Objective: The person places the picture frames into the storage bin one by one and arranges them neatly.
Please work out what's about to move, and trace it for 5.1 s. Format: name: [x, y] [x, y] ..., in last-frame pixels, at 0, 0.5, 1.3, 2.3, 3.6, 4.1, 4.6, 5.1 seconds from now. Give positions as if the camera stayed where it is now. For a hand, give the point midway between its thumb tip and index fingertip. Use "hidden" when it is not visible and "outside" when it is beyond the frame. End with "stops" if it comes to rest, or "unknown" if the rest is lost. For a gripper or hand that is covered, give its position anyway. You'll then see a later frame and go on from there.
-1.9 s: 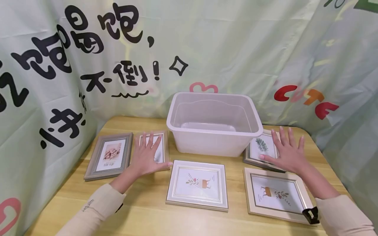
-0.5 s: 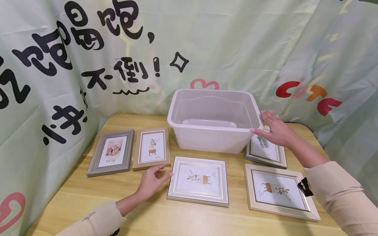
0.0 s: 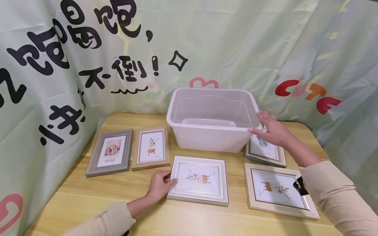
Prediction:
white picture frame with deer print: [198, 180] [198, 179] [198, 176] [188, 170] [154, 147] [149, 141] [147, 132] [147, 121]
left hand: [177, 179] [176, 176] [176, 170] [165, 162] [134, 139] [134, 129] [134, 118] [133, 106]

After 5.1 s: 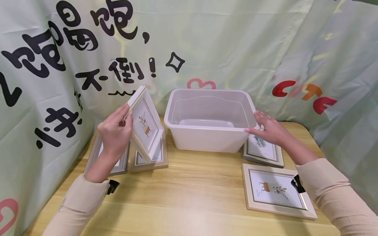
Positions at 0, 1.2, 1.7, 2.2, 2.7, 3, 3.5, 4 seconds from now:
white picture frame with deer print: [144, 123] [148, 92] [161, 80] [174, 80] [180, 93] [181, 99] [184, 106] [180, 108]
left hand: [130, 108] [137, 72] [150, 58] [166, 61] [175, 79] [179, 89] [185, 99] [184, 104]

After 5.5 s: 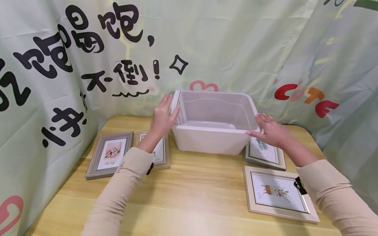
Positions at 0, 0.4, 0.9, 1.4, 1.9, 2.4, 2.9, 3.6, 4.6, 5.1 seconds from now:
left hand: [177, 101] [162, 104] [147, 116] [143, 129] [142, 135] [142, 140] [145, 142] [142, 139] [141, 130] [141, 124]

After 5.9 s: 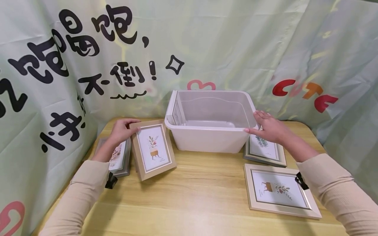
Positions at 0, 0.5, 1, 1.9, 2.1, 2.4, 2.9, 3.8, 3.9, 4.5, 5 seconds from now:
small wooden picture frame with deer print: [153, 147] [154, 148] [155, 143] [154, 130] [152, 125] [149, 118] [144, 104] [147, 85] [149, 83] [165, 69] [183, 78]
left hand: [142, 125] [142, 125] [142, 124] [145, 122] [143, 119] [138, 111] [132, 96] [132, 76] [133, 73] [146, 58] [169, 66]

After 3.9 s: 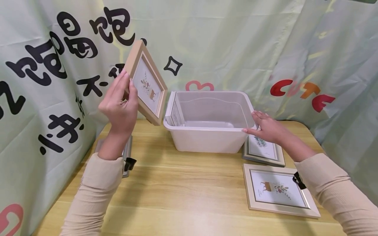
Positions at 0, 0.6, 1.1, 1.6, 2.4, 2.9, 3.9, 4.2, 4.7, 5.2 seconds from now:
small wooden picture frame with deer print: [146, 84] [163, 70] [181, 79] [185, 95] [182, 109] [181, 111] stops
left hand: [131, 75] [144, 59] [167, 67] [175, 83] [181, 101] [184, 105] [182, 114] [181, 112] [174, 110] [166, 121]

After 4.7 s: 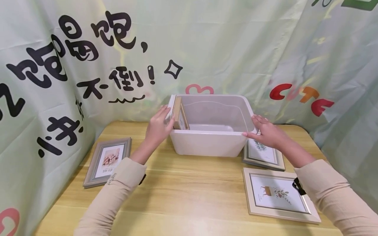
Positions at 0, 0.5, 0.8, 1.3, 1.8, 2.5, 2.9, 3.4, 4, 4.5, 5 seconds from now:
gray picture frame with pink flower print: [109, 161] [109, 161] [109, 161] [109, 161] [109, 161] [109, 160] [112, 162] [119, 163] [126, 163] [130, 163] [135, 162]
left hand: [175, 112] [166, 124] [161, 138] [153, 159] [142, 169] [132, 175] [137, 175] [143, 175] [150, 175] [156, 174] [161, 172]

